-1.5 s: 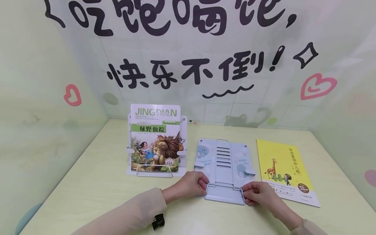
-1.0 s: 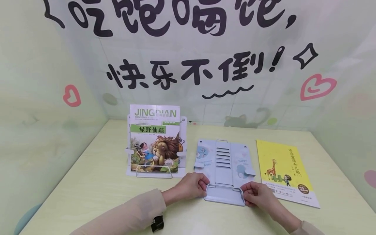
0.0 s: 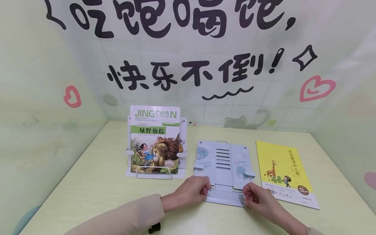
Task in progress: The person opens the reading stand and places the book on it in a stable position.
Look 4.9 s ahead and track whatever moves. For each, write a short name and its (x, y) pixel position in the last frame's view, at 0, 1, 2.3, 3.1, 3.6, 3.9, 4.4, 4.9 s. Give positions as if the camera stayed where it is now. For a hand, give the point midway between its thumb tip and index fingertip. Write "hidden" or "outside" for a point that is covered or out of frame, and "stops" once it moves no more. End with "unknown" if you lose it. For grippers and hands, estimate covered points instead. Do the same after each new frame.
light blue folding reading stand: (223, 172) (223, 171) (223, 171) (226, 168) (228, 164) (230, 163) (230, 164) (231, 167)
left hand: (200, 194) (200, 168) (194, 153) (195, 149) (196, 145) (196, 144) (196, 145) (196, 149)
right hand: (238, 198) (249, 177) (245, 167) (249, 164) (252, 162) (254, 163) (257, 166) (259, 170)

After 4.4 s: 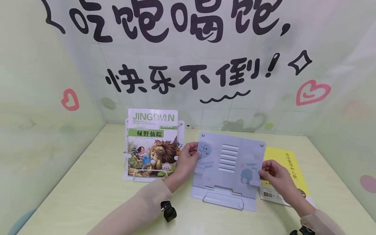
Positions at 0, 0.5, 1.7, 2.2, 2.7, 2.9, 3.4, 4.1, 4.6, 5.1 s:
light blue folding reading stand: (227, 167) (228, 170) (230, 174) (230, 174) (229, 174) (228, 173) (225, 172) (217, 174) (215, 175) (213, 174)
left hand: (194, 148) (193, 151) (240, 145) (242, 146) (242, 147) (241, 147) (235, 148) (224, 152) (222, 155) (220, 154)
right hand: (254, 169) (256, 173) (257, 175) (256, 178) (261, 174) (260, 170) (252, 162) (245, 160) (245, 164) (252, 164)

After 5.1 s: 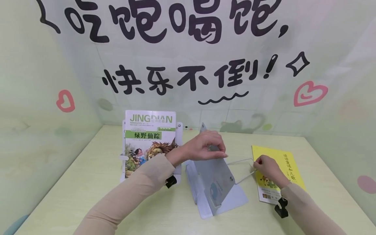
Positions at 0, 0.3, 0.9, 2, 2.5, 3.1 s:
left hand: (219, 156) (217, 156) (215, 155) (224, 155) (226, 155) (228, 157)
right hand: (250, 165) (251, 166) (237, 179) (229, 186) (229, 189) (228, 190)

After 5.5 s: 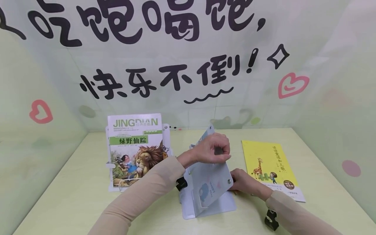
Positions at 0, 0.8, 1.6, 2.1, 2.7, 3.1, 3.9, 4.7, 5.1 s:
light blue folding reading stand: (206, 180) (205, 180) (206, 180) (205, 175) (204, 173) (207, 170) (213, 151) (209, 146) (209, 147)
left hand: (222, 156) (218, 157) (220, 158) (213, 133) (199, 136) (197, 136) (186, 135) (178, 144) (178, 144)
right hand: (217, 185) (215, 190) (215, 190) (219, 196) (198, 199) (208, 196) (237, 159) (232, 143) (231, 142)

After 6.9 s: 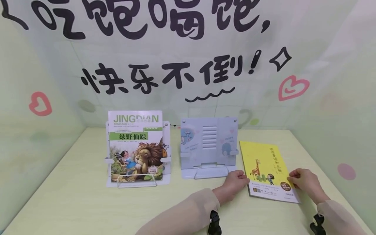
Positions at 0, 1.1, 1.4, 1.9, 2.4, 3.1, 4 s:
yellow book with giraffe cover: (267, 169) (264, 171) (269, 169) (268, 157) (234, 125) (214, 120) hidden
left hand: (242, 176) (240, 176) (245, 179) (242, 172) (205, 141) (184, 133) unknown
right hand: (283, 178) (280, 180) (280, 180) (278, 167) (250, 135) (230, 129) unknown

